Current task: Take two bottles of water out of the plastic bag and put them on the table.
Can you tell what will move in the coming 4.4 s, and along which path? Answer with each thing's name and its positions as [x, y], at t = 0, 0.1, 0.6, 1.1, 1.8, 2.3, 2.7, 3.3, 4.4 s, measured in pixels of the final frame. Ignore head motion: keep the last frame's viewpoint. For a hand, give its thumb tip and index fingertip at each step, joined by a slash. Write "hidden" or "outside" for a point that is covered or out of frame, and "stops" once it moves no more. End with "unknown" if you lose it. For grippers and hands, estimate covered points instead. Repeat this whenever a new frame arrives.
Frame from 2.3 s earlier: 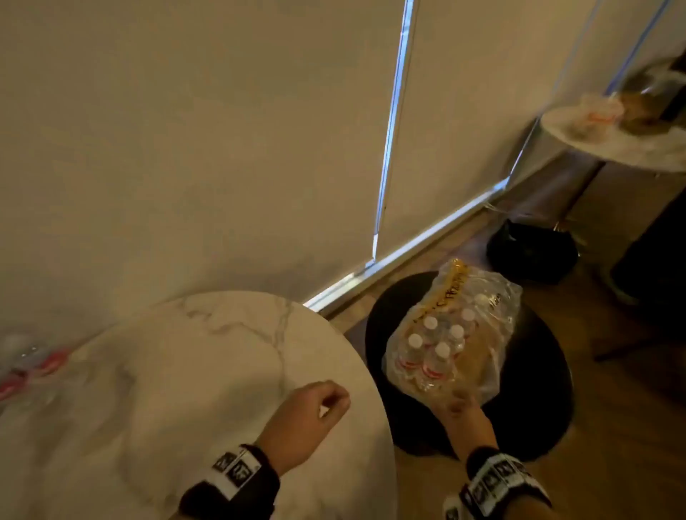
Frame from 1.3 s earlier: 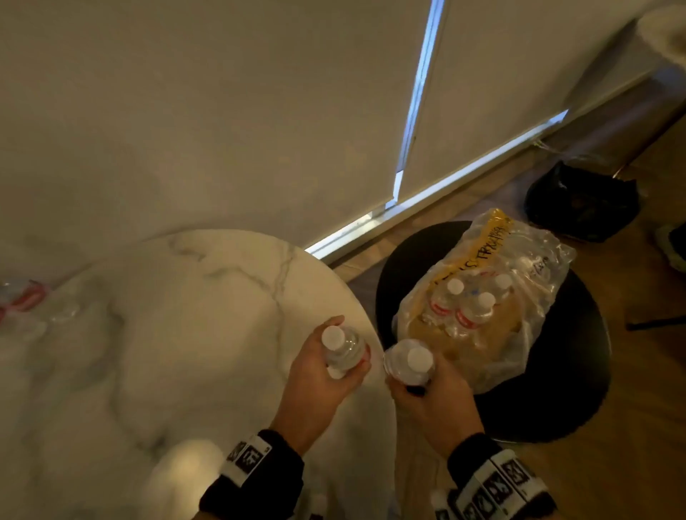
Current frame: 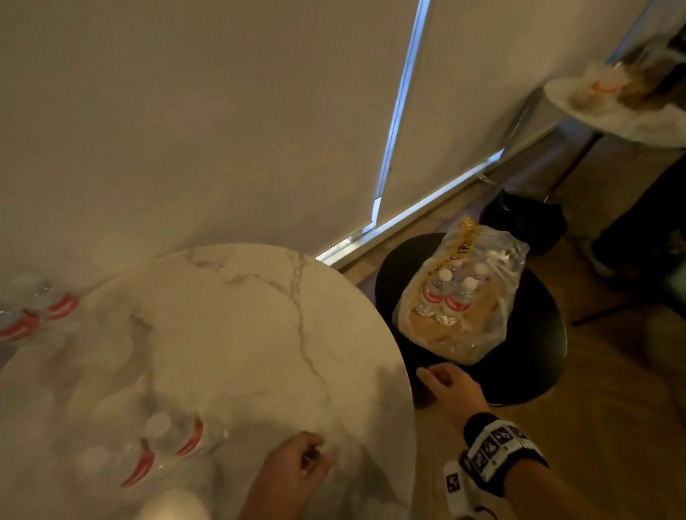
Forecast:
small water bottle with red label: [434, 292] [434, 292] [435, 288] [429, 301] outside outside stops
small water bottle with red label: [458, 300] [458, 300] [460, 300] [459, 311] outside [158, 516] stops
small water bottle with red label: hidden hidden hidden [443, 283] [443, 283] [443, 283] [443, 283] [446, 284] outside
small water bottle with red label: [477, 277] [477, 277] [477, 277] [477, 277] [477, 277] [477, 277] [477, 277] [471, 280] outside
left hand: [332, 470]/[339, 459] [383, 414]/[380, 409] [454, 298]/[437, 286] [454, 311]/[437, 296] outside outside [341, 443]/[344, 434] [456, 286]/[449, 276] outside
right hand: [418, 372]/[426, 376] [443, 346]/[450, 350] [447, 307]/[458, 302] [447, 320]/[453, 302] outside/[175, 509] outside/[233, 496] [432, 354]/[434, 357] [457, 281]/[462, 274] outside

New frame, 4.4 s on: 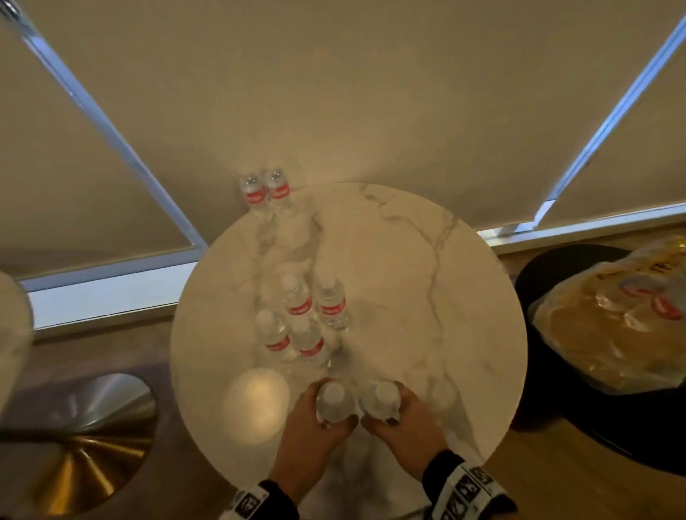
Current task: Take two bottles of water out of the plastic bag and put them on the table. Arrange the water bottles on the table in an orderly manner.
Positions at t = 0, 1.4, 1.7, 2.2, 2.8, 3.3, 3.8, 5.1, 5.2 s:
small water bottle with red label: [334, 402] hidden hidden hidden hidden [292, 371] stops
small water bottle with red label: [381, 400] hidden hidden hidden hidden [338, 362] stops
small water bottle with red label: [640, 287] [640, 287] [638, 304] [634, 334] [644, 343] [577, 311] [370, 411] [354, 401] [354, 401]
small water bottle with red label: [669, 306] outside outside outside outside outside [427, 399] [381, 382] [381, 382]
clear plastic bag with yellow tape: [616, 319] [616, 319] [616, 319] [605, 338] [595, 356] [608, 335] stops
left hand: [358, 421]/[339, 384] [624, 323]/[614, 319] [663, 295]/[648, 299] [635, 318]/[642, 319] [635, 354]/[639, 338] [615, 324]/[593, 294] [398, 425]/[375, 387] [300, 287]/[301, 268] [301, 290]/[305, 274]
right hand: [362, 426]/[374, 390] [653, 312]/[654, 323] [652, 309]/[647, 318] [635, 333]/[631, 320] [638, 318]/[639, 317] [670, 348]/[667, 314] [411, 423]/[415, 383] [316, 290]/[323, 276] [322, 281]/[328, 270]

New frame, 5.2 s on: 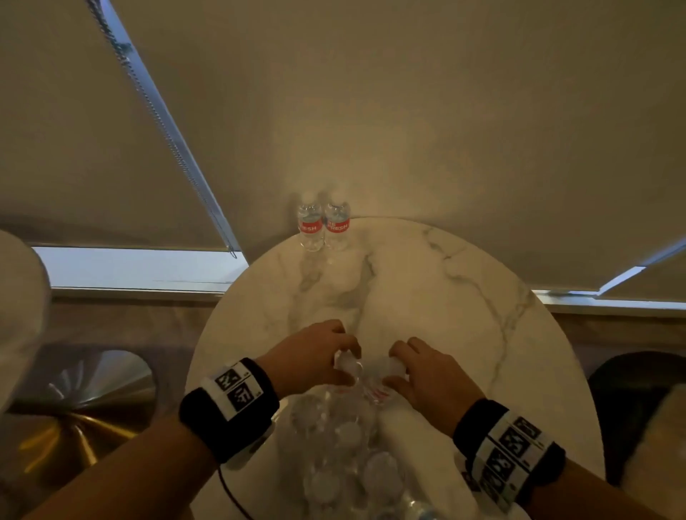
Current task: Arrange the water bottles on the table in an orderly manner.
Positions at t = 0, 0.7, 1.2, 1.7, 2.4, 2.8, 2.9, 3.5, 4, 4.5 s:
small water bottle with red label: [346, 371] [370, 231] [363, 228] [364, 219] stops
small water bottle with red label: [383, 380] [408, 240] [387, 226] [389, 220] stops
small water bottle with red label: [309, 415] [309, 415] [309, 415] [309, 415] [311, 405] [321, 290] [321, 272] [312, 248] [308, 238] [308, 238]
small water bottle with red label: [347, 427] [347, 427] [347, 427] [347, 427] [353, 421] [363, 293] [355, 274] [339, 245] [337, 238] [337, 238]
small water bottle with red label: [326, 482] [326, 482] [326, 482] [326, 482] [326, 482] [326, 482] [326, 482] [326, 482] [326, 482] [335, 456]
small water bottle with red label: [379, 475] [379, 475] [379, 475] [379, 475] [379, 475] [379, 475] [379, 475] [379, 475] [379, 475] [385, 448]
left hand: [355, 383]/[360, 357] [379, 219]/[375, 207] [371, 212]/[365, 193] [352, 283]/[351, 275] [318, 402]/[318, 379] [328, 273]/[325, 266] [326, 250]/[322, 243] [317, 230]/[310, 211] [318, 357]/[317, 344] [347, 470]/[346, 438]
right hand: [383, 378]/[390, 361] [410, 228]/[413, 216] [388, 209]/[392, 196] [404, 293]/[406, 283] [353, 421]/[349, 396] [359, 277]/[360, 266] [353, 257]/[353, 246] [338, 235]/[337, 215] [392, 384]/[387, 362] [392, 459]/[387, 428]

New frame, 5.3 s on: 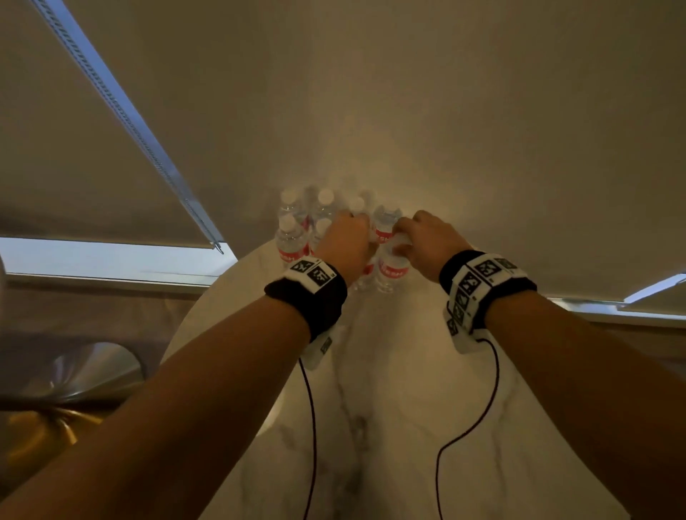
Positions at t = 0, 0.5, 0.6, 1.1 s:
left hand: [374, 241]/[367, 231] [368, 242]/[349, 227] [364, 255]/[349, 242] outside
right hand: [395, 248]/[396, 231] [390, 257]/[395, 220] [397, 274]/[404, 238] outside

